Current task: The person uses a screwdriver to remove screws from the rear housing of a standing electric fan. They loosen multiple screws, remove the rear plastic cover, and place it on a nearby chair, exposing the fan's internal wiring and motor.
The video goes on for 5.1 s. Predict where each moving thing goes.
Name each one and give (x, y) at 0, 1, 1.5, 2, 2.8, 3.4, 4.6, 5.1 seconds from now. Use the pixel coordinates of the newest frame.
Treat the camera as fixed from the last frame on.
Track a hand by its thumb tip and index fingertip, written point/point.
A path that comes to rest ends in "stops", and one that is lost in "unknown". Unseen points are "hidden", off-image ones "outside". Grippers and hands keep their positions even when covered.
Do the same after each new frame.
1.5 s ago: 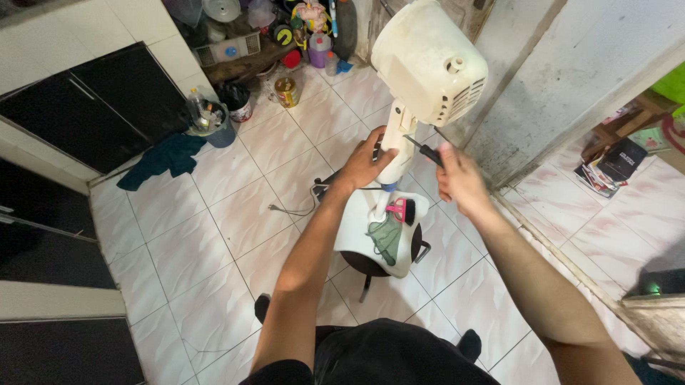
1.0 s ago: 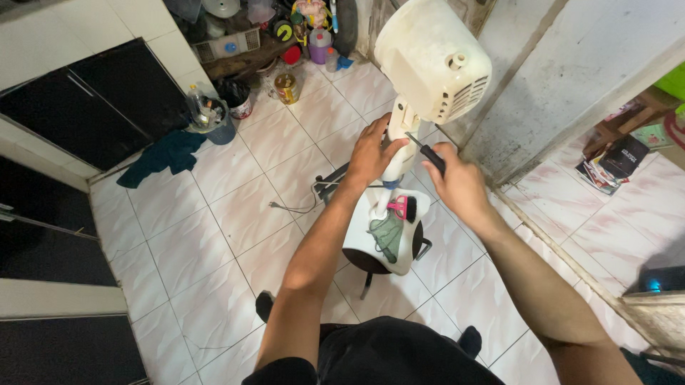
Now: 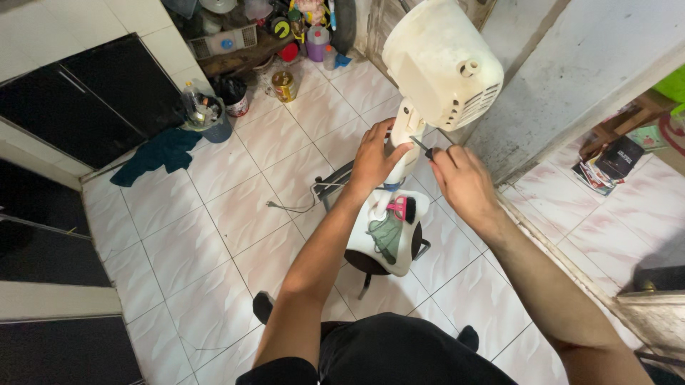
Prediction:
black-handled screwdriver: (429, 153) (431, 157) (432, 163) (428, 164) (428, 167) (495, 199) outside outside
left hand: (411, 147)/(395, 119) (409, 142)/(394, 117) (410, 144)/(393, 117) (404, 147)/(400, 148) (396, 141)/(392, 143) (442, 171)/(450, 181) outside outside
right hand: (432, 168)/(435, 157) (427, 164)/(436, 159) (428, 169)/(435, 166) (423, 169)/(430, 167) (424, 173)/(432, 168) (505, 199)/(487, 202) outside outside

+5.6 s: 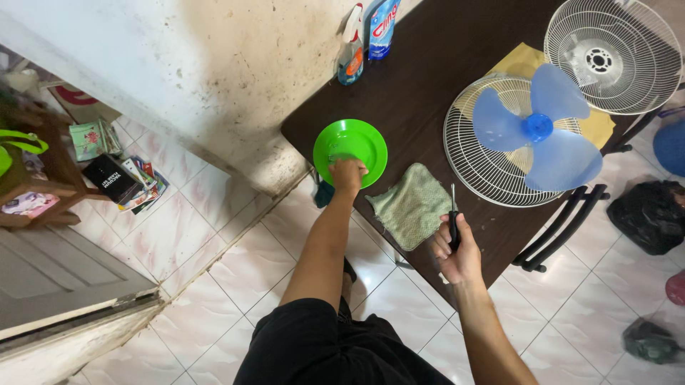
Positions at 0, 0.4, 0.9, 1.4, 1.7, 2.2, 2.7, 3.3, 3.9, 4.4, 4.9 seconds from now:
black-handled screwdriver: (454, 217) (443, 207) (296, 319) outside outside outside outside outside outside outside outside
left hand: (365, 172)/(363, 170) (339, 166)/(334, 165) (192, 356)/(204, 338) outside outside outside outside outside outside outside outside
right hand: (462, 216)/(445, 221) (451, 206)/(434, 211) (304, 320)/(297, 317) outside outside outside outside outside outside outside outside

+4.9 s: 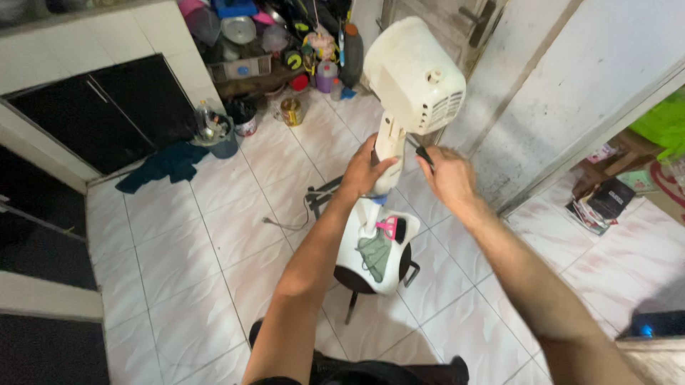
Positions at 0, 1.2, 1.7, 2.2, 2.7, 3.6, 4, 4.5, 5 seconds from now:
right hand: (413, 159)/(426, 157) (426, 144)/(428, 165) (423, 155)/(435, 155) (424, 157)/(432, 159) (422, 162)/(434, 162) (428, 159)/(428, 157) (429, 162)/(421, 154) (431, 175)/(421, 166) (440, 154)/(437, 160)

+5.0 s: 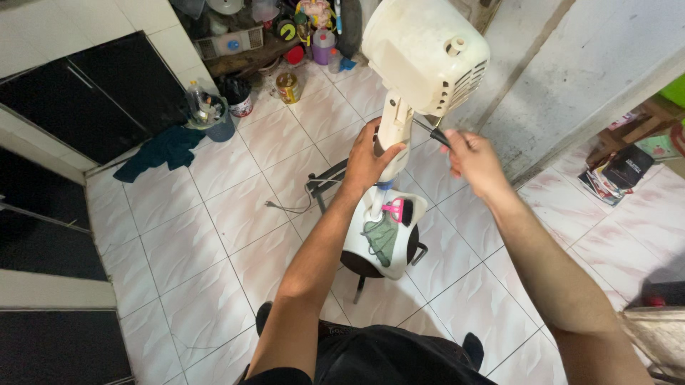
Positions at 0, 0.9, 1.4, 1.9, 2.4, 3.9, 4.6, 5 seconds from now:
left hand: (404, 147)/(381, 118) (404, 147)/(382, 118) (404, 148)/(383, 119) (403, 147)/(382, 119) (404, 146)/(384, 119) (401, 147)/(384, 117) (402, 138)/(389, 136) (403, 135)/(372, 104)
right hand: (451, 133)/(448, 140) (440, 144)/(445, 133) (444, 145)/(449, 134) (445, 146)/(445, 134) (449, 129)/(440, 147) (438, 142)/(445, 144) (443, 131)/(430, 157) (433, 153)/(439, 144)

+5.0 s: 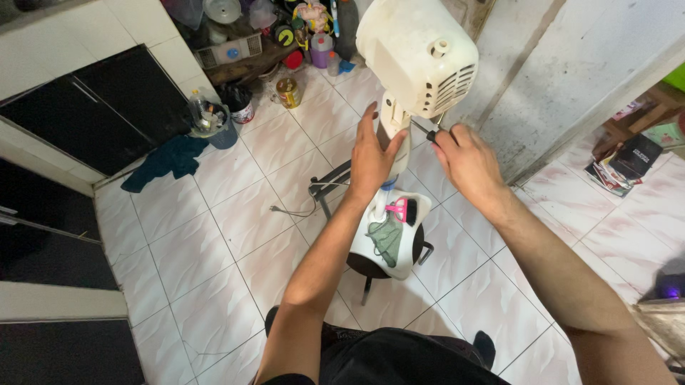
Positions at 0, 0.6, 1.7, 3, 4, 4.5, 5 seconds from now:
black-handled screwdriver: (432, 136) (434, 137) (437, 140) (444, 154) (654, 260) outside outside
small metal screw: hidden (413, 121) (413, 121) (420, 134) hidden hidden hidden
left hand: (404, 134)/(371, 104) (405, 134)/(380, 108) (408, 135)/(385, 109) (413, 137)/(420, 132) (529, 217)/(531, 205) (607, 313)/(583, 314) outside
right hand: (434, 151)/(440, 142) (435, 143)/(445, 140) (430, 150)/(445, 144) (442, 160)/(450, 159) (663, 266)/(635, 259) outside outside

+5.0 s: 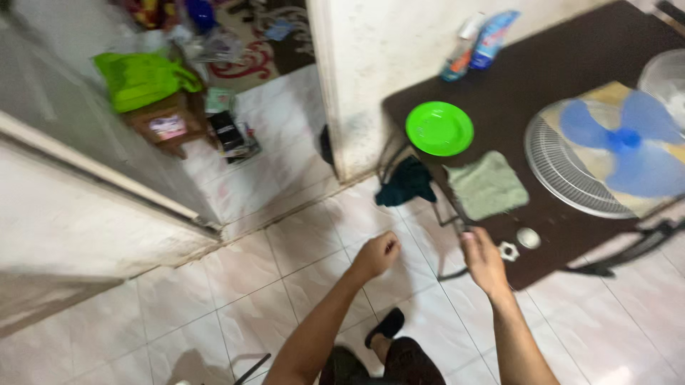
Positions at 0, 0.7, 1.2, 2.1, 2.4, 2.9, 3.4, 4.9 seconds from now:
black-handled screwdriver: (467, 228) (497, 163) (516, 156) (297, 275) (174, 381) outside outside outside
left hand: (398, 246)/(395, 247) (427, 140)/(425, 136) (420, 136)/(416, 126) (217, 341)/(203, 335) outside outside outside outside
right hand: (467, 235)/(463, 235) (500, 165)/(496, 170) (518, 157)/(509, 164) (295, 286)/(306, 296) (179, 383)/(186, 383) outside outside outside

